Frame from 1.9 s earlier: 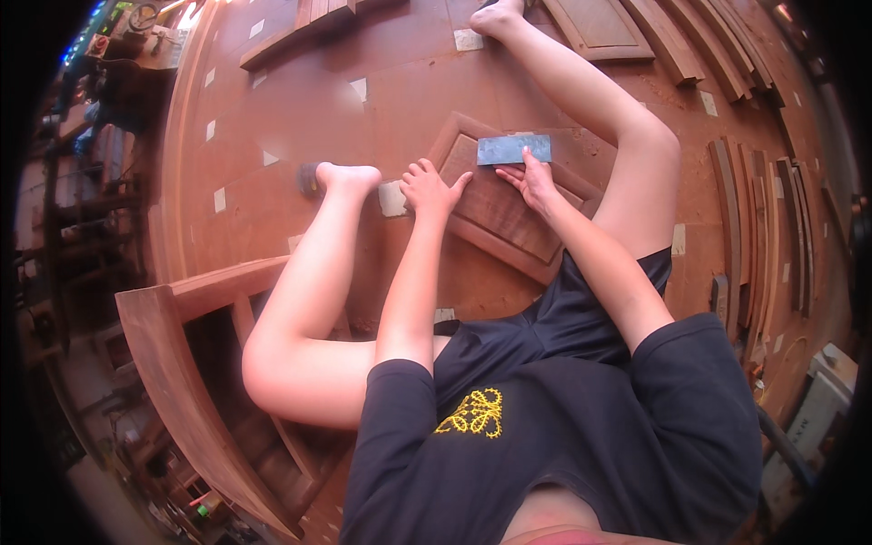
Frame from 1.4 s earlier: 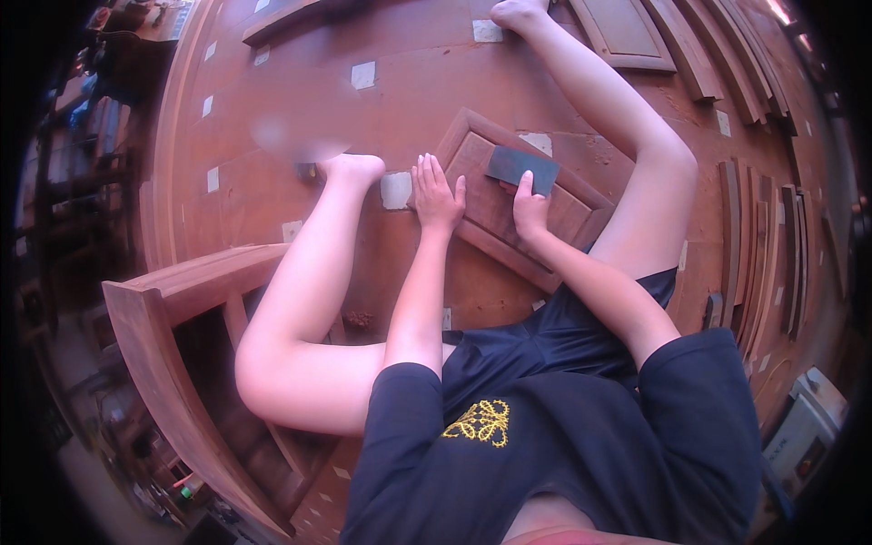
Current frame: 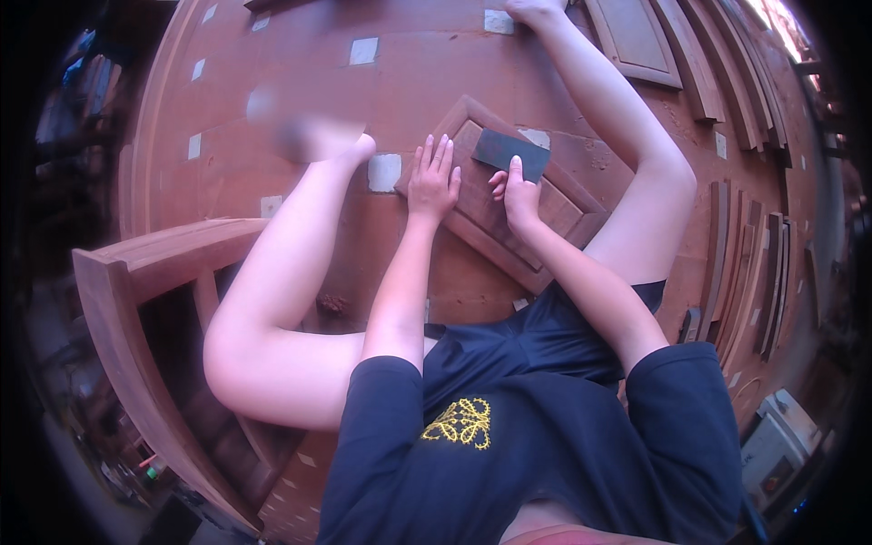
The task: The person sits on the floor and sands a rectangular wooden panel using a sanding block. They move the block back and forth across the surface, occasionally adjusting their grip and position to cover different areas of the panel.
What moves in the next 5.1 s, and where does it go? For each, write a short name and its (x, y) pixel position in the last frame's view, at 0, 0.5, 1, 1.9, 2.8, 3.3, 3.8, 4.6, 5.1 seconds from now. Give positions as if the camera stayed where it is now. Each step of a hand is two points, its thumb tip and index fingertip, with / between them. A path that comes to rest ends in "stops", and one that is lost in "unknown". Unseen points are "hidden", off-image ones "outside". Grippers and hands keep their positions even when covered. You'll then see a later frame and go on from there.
blue-gray rectangular sanding sheet / scraper: (511, 155) (499, 151) (499, 154) (500, 163) (499, 164) (534, 130) (782, 55) (534, 68) (580, 62)
rectangular framed wooden panel: (504, 191) (504, 191) (504, 191) (504, 191) (504, 191) (504, 191) (504, 191) (500, 192) (505, 160)
left hand: (457, 169)/(450, 142) (458, 170)/(450, 142) (454, 170)/(449, 144) (456, 169)/(442, 140) (455, 167)/(445, 141) (457, 169)/(451, 144) outside (455, 239)/(495, 237) (433, 145)/(425, 111)
right hand: (516, 158)/(499, 177) (505, 151)/(484, 170) (505, 153)/(486, 172) (504, 164)/(488, 180) (504, 164)/(488, 177) (540, 130)/(523, 139) (817, 96)/(788, 86) (543, 67)/(563, 96) (586, 54)/(593, 82)

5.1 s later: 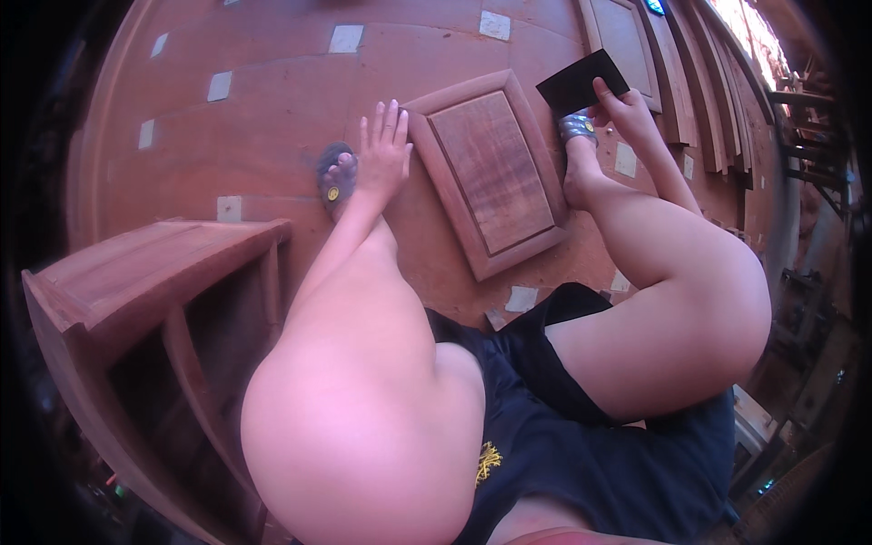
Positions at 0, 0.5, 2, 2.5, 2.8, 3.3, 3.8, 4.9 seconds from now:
blue-gray rectangular sanding sheet / scraper: (582, 84) (538, 67) (523, 88) (528, 107) (522, 116) (518, 114) (483, 125) (478, 165)
rectangular framed wooden panel: (488, 172) (464, 182) stops
left hand: (411, 148)/(408, 112) (396, 151)/(391, 116) (424, 140)/(415, 101) (429, 144)/(426, 106) (423, 138)/(422, 107) (417, 138)/(420, 113) (453, 147)/(454, 103) (477, 171)/(487, 163)
right hand: (591, 79)/(590, 104) (527, 69)/(528, 95) (541, 89)/(531, 89) (538, 106)/(526, 107) (525, 119)/(516, 117) (518, 121)/(508, 123) (490, 133)/(486, 135) (493, 167)/(497, 150)

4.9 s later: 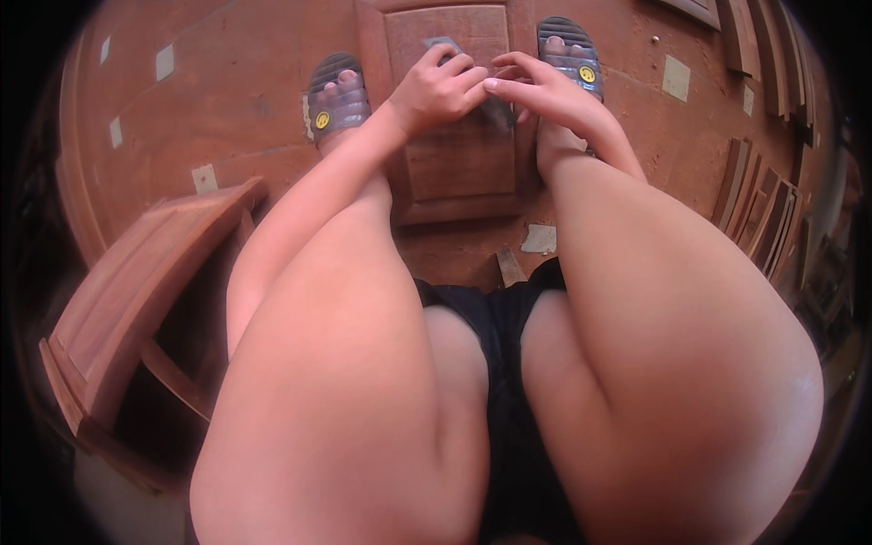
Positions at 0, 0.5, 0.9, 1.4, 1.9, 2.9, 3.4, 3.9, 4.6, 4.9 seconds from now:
blue-gray rectangular sanding sheet / scraper: (471, 82) (504, 82) (473, 59) (470, 61) (466, 75) (454, 68) (472, 53) (500, 26) (466, 64) (468, 68)
left hand: (473, 89)/(484, 78) (483, 106)/(509, 69) (463, 69)/(485, 38) (457, 55)/(469, 24) (457, 62)/(471, 32) (443, 53)/(459, 29) (426, 54)/(448, 30) (431, 44)/(447, 8) (426, 55)/(457, 22) (439, 69)/(459, 29)
right hand: (489, 86)/(499, 59) (515, 79)/(522, 83) (497, 58)/(508, 79) (487, 60)/(498, 88) (477, 79)/(495, 106) (464, 72)/(472, 99) (506, 52)/(502, 67) (522, 54)/(513, 30) (509, 87)/(459, 52) (508, 89)/(465, 53)

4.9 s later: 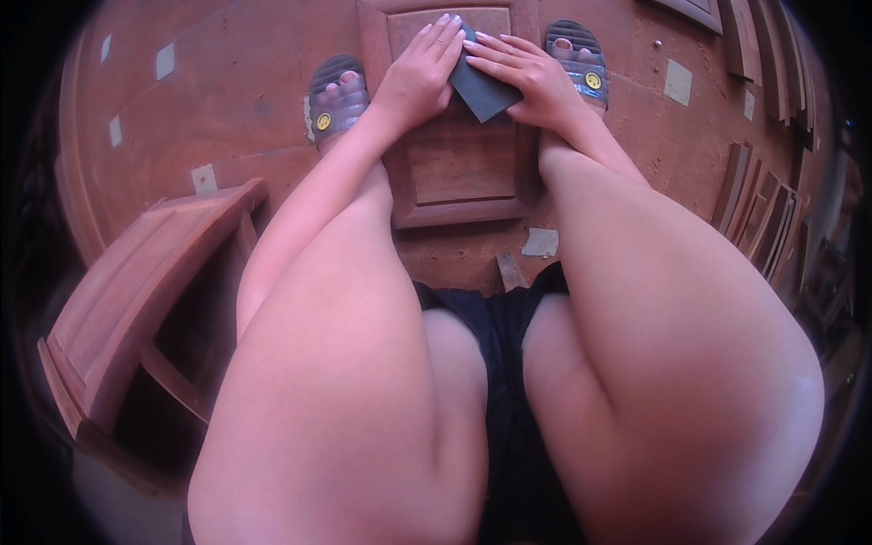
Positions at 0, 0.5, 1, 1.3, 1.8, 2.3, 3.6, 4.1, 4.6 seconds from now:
blue-gray rectangular sanding sheet / scraper: (471, 71) (478, 63) (474, 68) (475, 67) (468, 71) (449, 47) (443, 44) (445, 53) (445, 54)
left hand: (442, 71)/(463, 31) (454, 67)/(460, 30) (451, 68)/(441, 39) (450, 64)/(442, 38) (441, 68)/(442, 37) (426, 50)/(428, 18) (427, 46)/(419, 14) (424, 50)/(424, 18) (421, 51)/(422, 20)
right hand: (510, 92)/(468, 56) (513, 71)/(489, 35) (533, 55)/(516, 39) (544, 65)/(529, 58) (510, 77)/(520, 75) (493, 58)/(500, 60) (488, 55)/(499, 60) (489, 63)/(501, 67) (490, 63)/(499, 65)

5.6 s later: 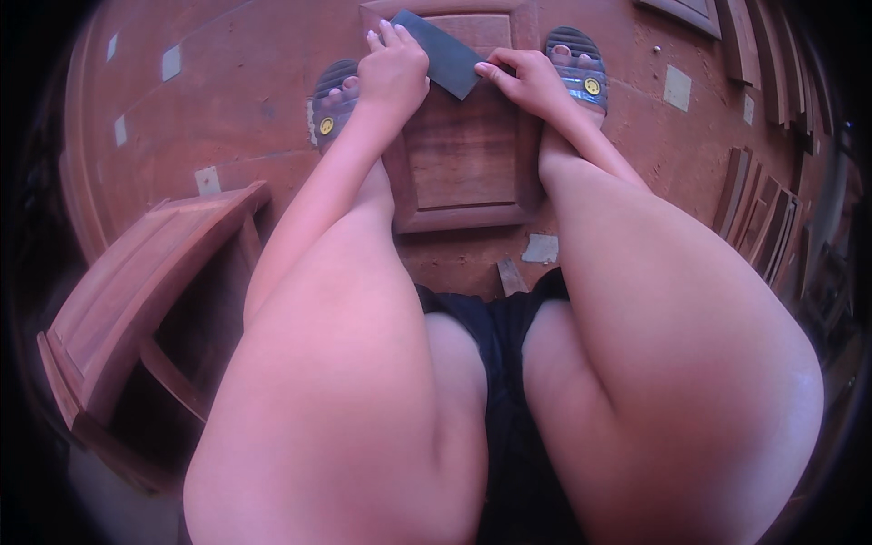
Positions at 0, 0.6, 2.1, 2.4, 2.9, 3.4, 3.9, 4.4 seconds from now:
blue-gray rectangular sanding sheet / scraper: (436, 54) (457, 68) (456, 80) (448, 71) (446, 69) (453, 67) (444, 59) (440, 53)
left hand: (410, 69)/(398, 24) (417, 78)/(412, 44) (440, 77)/(442, 46) (438, 67)/(440, 35) (433, 87)/(432, 39) (446, 86)/(465, 33) (438, 75)/(460, 26) (428, 71)/(454, 23)
right hand: (479, 68)/(490, 68) (495, 66)/(506, 73) (486, 76)/(496, 98) (484, 82)/(495, 98) (479, 74)/(496, 94) (486, 73)/(502, 96) (478, 65)/(495, 81) (479, 61)/(495, 75)

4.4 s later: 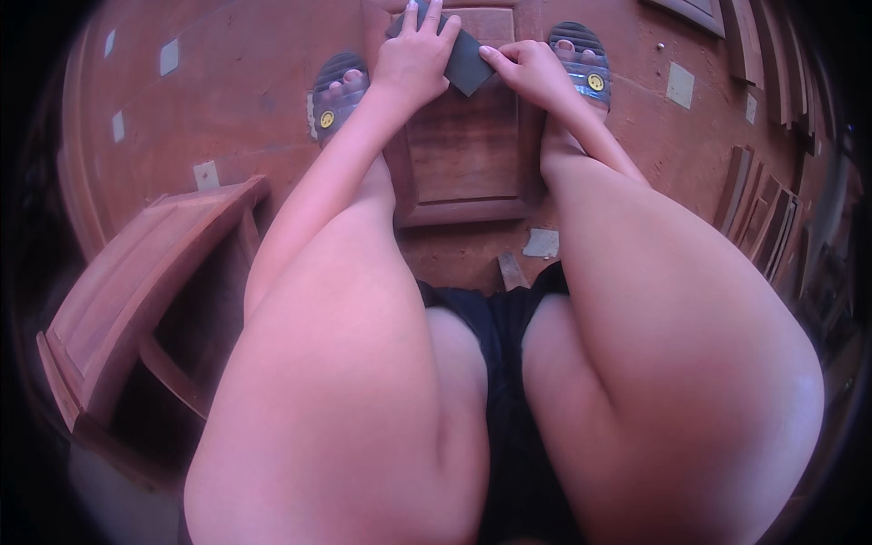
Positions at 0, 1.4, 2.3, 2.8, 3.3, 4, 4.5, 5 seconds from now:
blue-gray rectangular sanding sheet / scraper: (443, 46) (455, 66) (470, 74) (490, 114) (557, 27) (572, 25) (549, 39) (484, 72)
rectangular framed wooden panel: (458, 108) (458, 108) (458, 108) (458, 108) (458, 108) (454, 104) (463, 78) (457, 66)
left hand: (430, 65)/(457, 17) (480, 82)/(470, 37) (464, 57)/(477, 38) (481, 82)/(493, 62) (480, 216)/(540, 174) (449, 197)/(523, 167) (450, 168)/(499, 137) (439, 56)/(436, 69)
right hand: (482, 54)/(498, 69) (486, 77)/(507, 101) (509, 83)/(507, 104) (494, 97)/(497, 120) (570, 30)/(547, 36) (582, 28)/(562, 28) (560, 39)/(546, 54) (493, 67)/(511, 94)

